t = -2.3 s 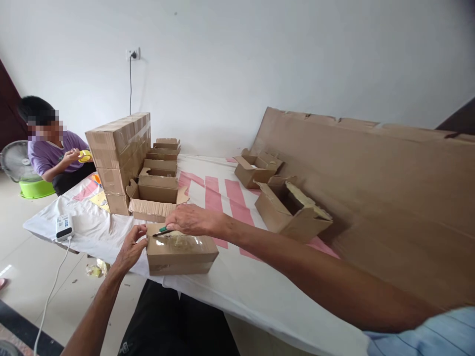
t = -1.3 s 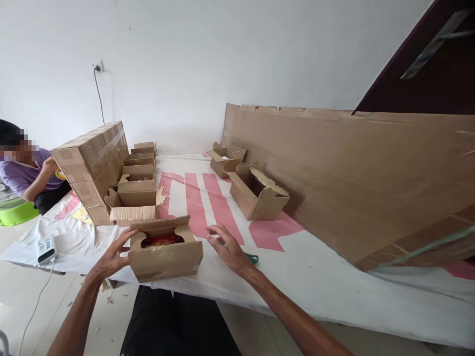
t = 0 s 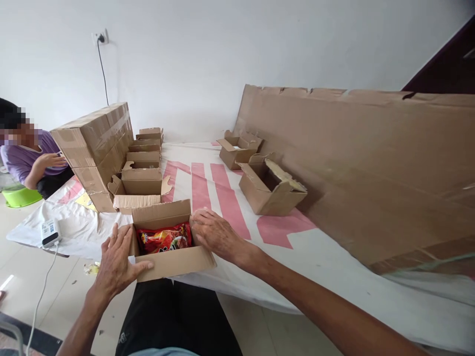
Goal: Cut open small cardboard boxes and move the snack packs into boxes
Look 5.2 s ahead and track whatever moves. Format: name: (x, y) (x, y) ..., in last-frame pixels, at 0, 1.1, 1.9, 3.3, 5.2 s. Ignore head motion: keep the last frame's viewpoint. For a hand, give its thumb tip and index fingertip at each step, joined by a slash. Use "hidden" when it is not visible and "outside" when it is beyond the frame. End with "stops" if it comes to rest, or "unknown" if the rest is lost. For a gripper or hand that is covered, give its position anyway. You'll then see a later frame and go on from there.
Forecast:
small cardboard box: (169, 243) (171, 245) (177, 251) (181, 247) (181, 247)
red snack pack: (166, 238) (160, 244) (155, 257) (146, 207) (142, 168)
left hand: (149, 261)/(136, 227) (154, 271)/(140, 225) (162, 281)/(143, 228) (140, 201)/(143, 192) (143, 184)/(139, 175)
right hand: (196, 230)/(193, 236) (183, 233)/(182, 237) (183, 246)/(173, 239) (164, 183)/(161, 177) unknown

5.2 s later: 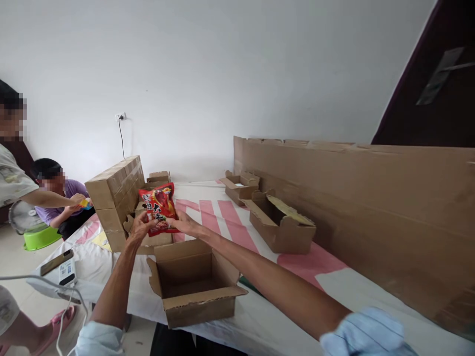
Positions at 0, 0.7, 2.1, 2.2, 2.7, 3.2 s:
small cardboard box: (196, 286) (196, 286) (204, 292) (206, 292) (205, 290) (207, 286)
red snack pack: (159, 209) (134, 243) (144, 253) (142, 251) (159, 248) (156, 251)
left hand: (159, 222)/(155, 214) (137, 259)/(132, 248) (144, 267)/(140, 257) (142, 265)/(138, 256) (152, 261)/(151, 254) (144, 253)/(148, 251)

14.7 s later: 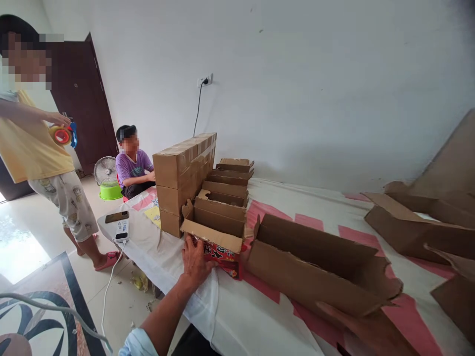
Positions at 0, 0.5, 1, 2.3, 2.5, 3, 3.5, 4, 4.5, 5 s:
small cardboard box: (315, 274) (315, 274) (315, 274) (315, 274) (315, 274) (315, 274) (315, 274) (315, 274) (320, 258) (318, 255)
red snack pack: (219, 257) (219, 258) (216, 256) (206, 241) (206, 241) (207, 243) (208, 245) (206, 246) stops
left hand: (215, 263)/(204, 244) (213, 266)/(203, 246) (209, 257)/(197, 238) (202, 248)/(191, 227) (201, 251)/(192, 231) (219, 265)/(213, 247) (222, 266)/(217, 248) (210, 263)/(205, 248) (212, 251)/(208, 237) (215, 249)/(213, 241)

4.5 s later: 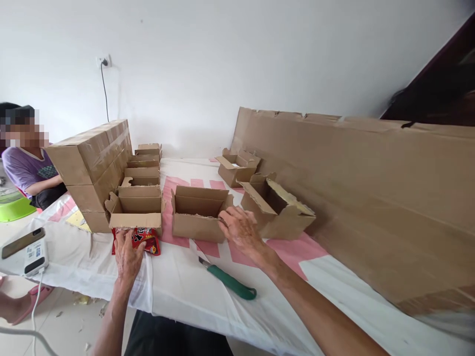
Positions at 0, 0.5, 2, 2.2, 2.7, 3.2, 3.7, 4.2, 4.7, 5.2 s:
left hand: (141, 241)/(135, 230) (143, 238)/(140, 232) (146, 227)/(139, 218) (147, 223)/(140, 207) (146, 233)/(137, 218) (146, 242)/(139, 221) (146, 240)/(142, 220) (144, 241)/(143, 224) (142, 241)/(141, 225) (140, 247)/(129, 228)
right hand: (220, 220)/(219, 224) (212, 225)/(207, 215) (219, 276)/(219, 273) stops

